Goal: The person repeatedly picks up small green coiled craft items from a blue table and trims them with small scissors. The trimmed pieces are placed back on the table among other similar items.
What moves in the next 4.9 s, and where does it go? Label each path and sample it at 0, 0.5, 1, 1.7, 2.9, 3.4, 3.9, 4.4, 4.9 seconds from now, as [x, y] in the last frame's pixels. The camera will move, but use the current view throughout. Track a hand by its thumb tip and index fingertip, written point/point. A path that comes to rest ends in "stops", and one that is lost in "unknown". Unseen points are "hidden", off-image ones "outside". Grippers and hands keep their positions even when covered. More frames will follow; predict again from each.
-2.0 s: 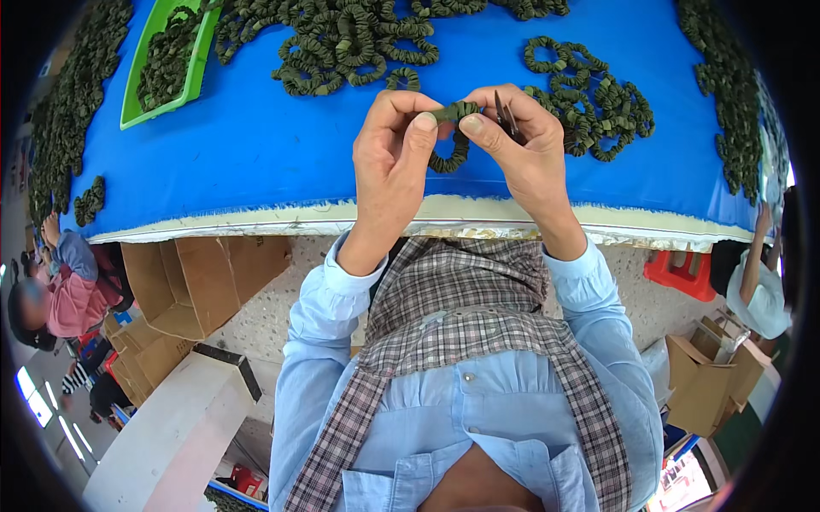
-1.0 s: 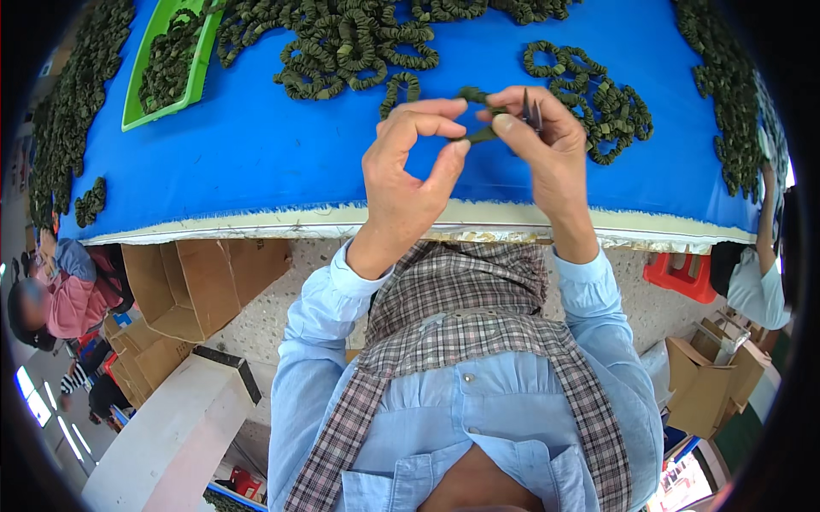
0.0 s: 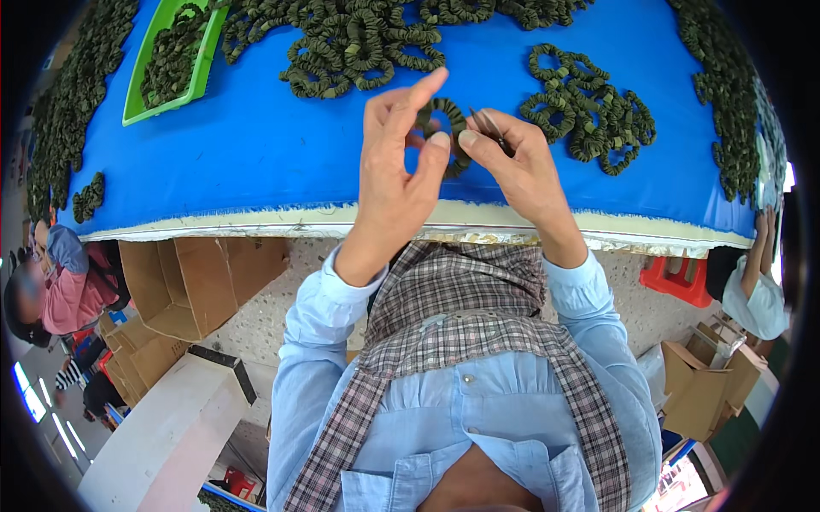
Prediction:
small black thread snips: [493, 133] [483, 144] [469, 145] [464, 145] [465, 142] [523, 146] [505, 177] [508, 151] [534, 130]
dark green scrunchie: [443, 136] [457, 159] [462, 158] [459, 158] [461, 157] [460, 155] [465, 143] [470, 122] [473, 124]
left hand: [435, 132]/[438, 83] [437, 115]/[436, 123] [445, 114]/[439, 125] [441, 113]/[435, 130] [440, 111]/[436, 131] [439, 108]/[436, 125] [459, 140]/[438, 130] [460, 146]/[440, 134] [471, 143]/[461, 131]
right hand: [460, 137]/[468, 147] [481, 156]/[485, 115] [484, 157]/[481, 133] [487, 165]/[477, 135] [493, 158]/[480, 129] [476, 156]/[481, 133] [484, 147]/[491, 128] [493, 159]/[507, 139] [512, 135]/[527, 114]

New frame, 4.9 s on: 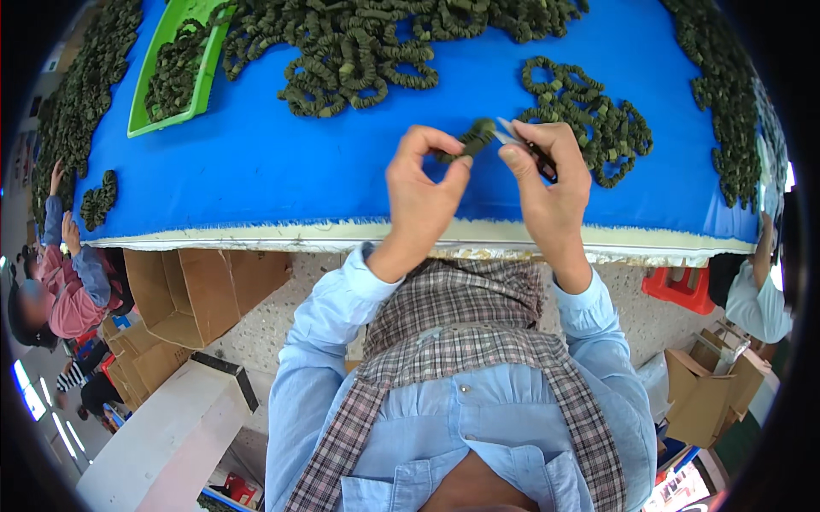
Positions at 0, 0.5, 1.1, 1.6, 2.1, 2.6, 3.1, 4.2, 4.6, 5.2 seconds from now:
small black thread snips: [525, 146] [507, 103] [537, 109] [524, 114] [538, 99] [540, 96] [512, 108] [520, 123] [525, 124] [521, 106]
dark green scrunchie: [465, 141] [507, 167] stops
dark green scrunchie: hidden [402, 46] [468, 84] [475, 89] [477, 104] [472, 105] [447, 89] [474, 102] [481, 126] [476, 119]
left hand: [464, 159]/[453, 148] [405, 58]/[408, 47] [443, 82]/[446, 78] [461, 88]/[465, 94] [474, 122]/[472, 108] [482, 127]/[461, 117] [460, 107]/[436, 101] [473, 112]/[472, 91] [470, 111]/[472, 109] [458, 102]/[465, 105]
right hand: [503, 152]/[518, 131] [501, 112]/[513, 91] [513, 110]/[530, 86] [495, 111]/[505, 79] [505, 111]/[507, 85] [505, 105]/[508, 88] [493, 116]/[500, 86] [496, 124]/[492, 96] [494, 119]/[488, 116] [496, 111]/[518, 89]

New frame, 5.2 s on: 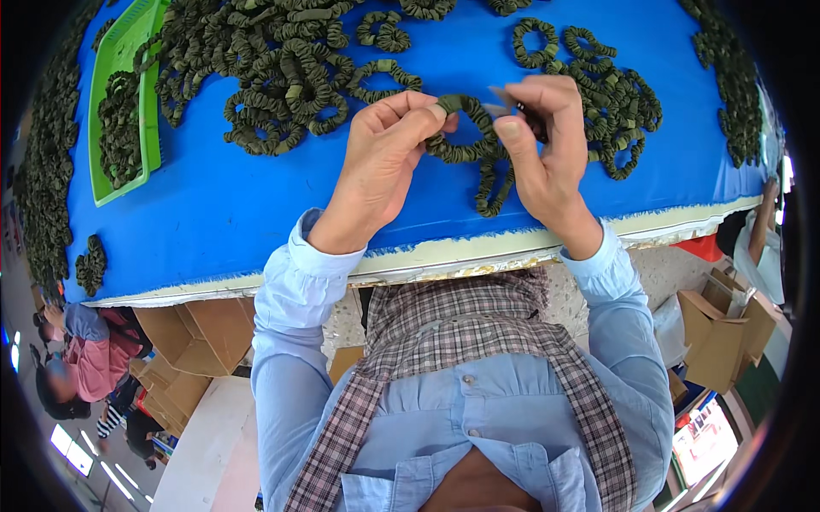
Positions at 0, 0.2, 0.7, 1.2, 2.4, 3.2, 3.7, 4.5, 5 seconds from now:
small black thread snips: [516, 110] [478, 118] [476, 115] [452, 190] [480, 93] [454, 100] [445, 99] [480, 133] [499, 91]
dark green scrunchie: [460, 128] [459, 127] [463, 126] [486, 123] hidden hidden hidden hidden hidden
dark green scrunchie: [384, 82] [384, 82] [384, 82] [384, 82] [455, 118] [445, 104] [449, 107] [454, 113] [447, 118]
left hand: [436, 110]/[445, 111] [436, 112]/[444, 108] [438, 116]/[445, 107] [457, 113]/[466, 100] [423, 103]/[416, 88] [423, 101]/[421, 94] [427, 108]/[422, 98] [440, 109]/[438, 107] [433, 107]/[435, 104]
right hand: [485, 121]/[510, 87] [474, 132]/[494, 112] [475, 126]/[494, 110] [454, 198]/[457, 170] [459, 94]/[467, 90] [459, 115]/[467, 88] [458, 114]/[464, 92] [464, 112]/[453, 97] [463, 90]/[459, 94]

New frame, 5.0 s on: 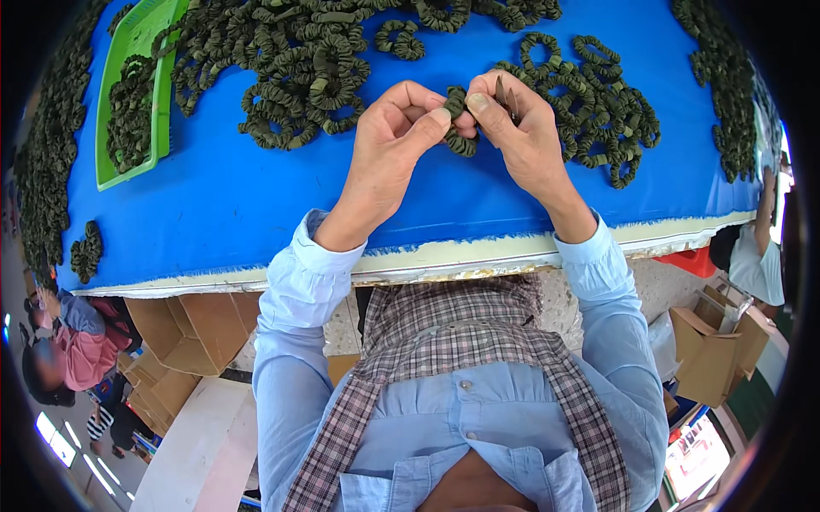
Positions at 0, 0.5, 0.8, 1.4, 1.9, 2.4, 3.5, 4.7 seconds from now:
small black thread snips: [506, 101] [482, 146] [515, 122] [480, 104] [463, 105] [482, 99] [464, 105] [549, 113]
dark green scrunchie: [460, 122] [464, 115] [470, 124] [459, 108] [463, 115] [462, 103] [439, 96] [518, 89]
left hand: [444, 112]/[447, 110] [460, 121]/[448, 118] [460, 127]/[453, 121] [436, 109]/[434, 103] [440, 112]/[440, 107] [442, 109]/[436, 98] [446, 118]/[420, 94] [408, 50]/[387, 35]
right hand: [474, 98]/[469, 102] [465, 123]/[474, 110] [474, 119]/[481, 118] [476, 117]/[482, 79] [471, 116]/[472, 87] [475, 115]/[480, 81] [467, 119]/[467, 88] [540, 121]/[551, 112]

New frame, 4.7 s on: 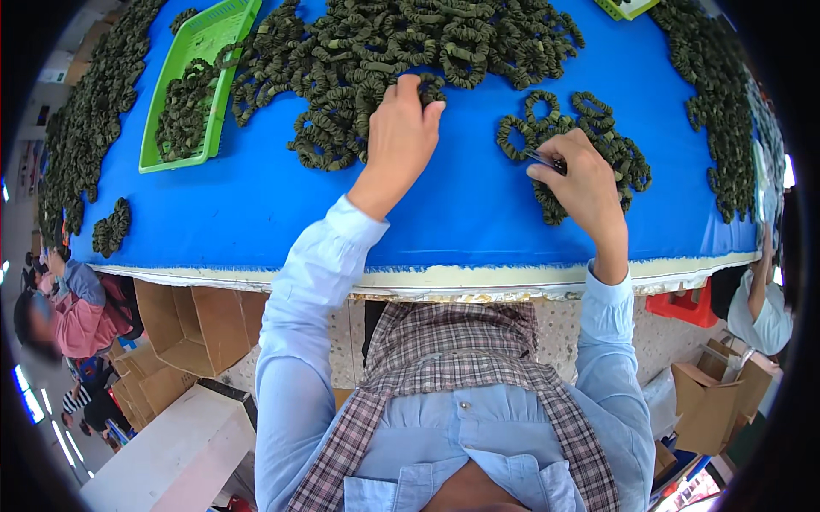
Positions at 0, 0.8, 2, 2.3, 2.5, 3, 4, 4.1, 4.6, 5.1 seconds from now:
small black thread snips: [546, 160] [517, 153] [494, 198] [506, 170] [495, 152] [475, 151] [474, 152] [474, 152] [474, 152] [512, 169]
twisted dark green scrunchie: [427, 90] [475, 170] [470, 180] [457, 167] [455, 165] [456, 168] [456, 160] [456, 161] [457, 162] [465, 173]
left hand: [433, 102]/[417, 87] [452, 163]/[466, 153] [467, 166]/[467, 164] [447, 154]/[450, 151] [449, 153]/[450, 151] [452, 156]/[452, 155] [441, 149]/[453, 144] [441, 149]/[453, 144] [445, 150]/[455, 145] [455, 156]/[458, 153]
right hand: [537, 167]/[548, 159] [491, 152]/[488, 163] [479, 159]/[487, 155] [476, 165]/[490, 143] [481, 165]/[494, 135] [477, 164]/[484, 140] [476, 166]/[483, 139] [477, 165]/[482, 140] [477, 163]/[484, 142] [484, 164]/[488, 148]

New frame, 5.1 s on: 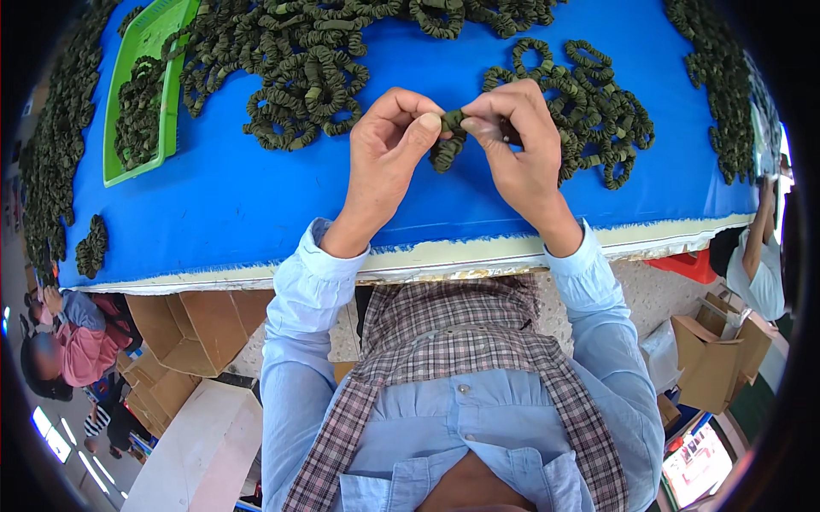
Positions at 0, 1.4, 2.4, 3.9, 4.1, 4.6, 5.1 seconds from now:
small black thread snips: [504, 128] [460, 96] [494, 119] [458, 165] [452, 163] [504, 169] [499, 164]
thick dark green scrunchie: hidden hidden [375, 168] [406, 147] [410, 147] [413, 151] [439, 166]
left hand: [435, 118]/[439, 113] [398, 255]/[380, 205] [405, 163]/[394, 150] [428, 166]/[416, 133] [427, 167]/[419, 136] [435, 176]/[416, 138] [415, 167]/[409, 142]
right hand: [471, 123]/[474, 106] [434, 101]/[438, 89] [462, 131]/[459, 144] [455, 179]/[464, 154] [454, 177]/[461, 151] [469, 174]/[461, 138] [457, 170]/[459, 159]

